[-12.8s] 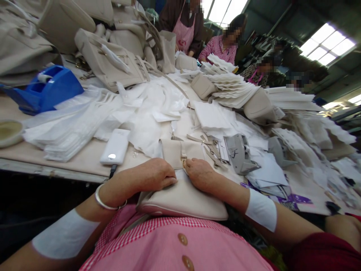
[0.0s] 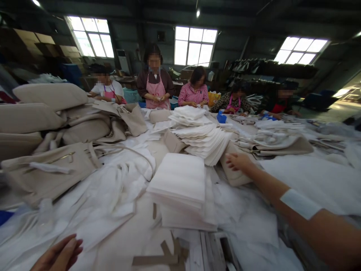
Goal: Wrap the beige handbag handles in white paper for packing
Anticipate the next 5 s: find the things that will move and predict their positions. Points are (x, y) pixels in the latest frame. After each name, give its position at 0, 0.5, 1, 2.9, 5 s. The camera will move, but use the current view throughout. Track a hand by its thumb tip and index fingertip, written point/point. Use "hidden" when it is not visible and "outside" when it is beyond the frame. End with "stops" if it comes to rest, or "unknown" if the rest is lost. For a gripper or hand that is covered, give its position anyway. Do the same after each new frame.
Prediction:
stack of white wrapping sheets: (179, 181) (174, 177) (184, 181) (191, 185) (191, 185)
plain beige handbag: (29, 118) (29, 118) (29, 118) (29, 118) (10, 121)
right hand: (227, 156)/(227, 159) (191, 179)/(195, 182) (195, 181)/(201, 166) unknown

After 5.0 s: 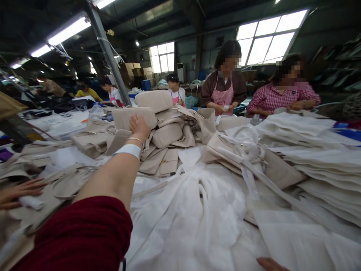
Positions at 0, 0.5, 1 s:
plain beige handbag: (133, 118) (137, 122) (141, 118)
left hand: (150, 129)/(142, 119) (153, 126)/(149, 115) (175, 121)/(174, 122)

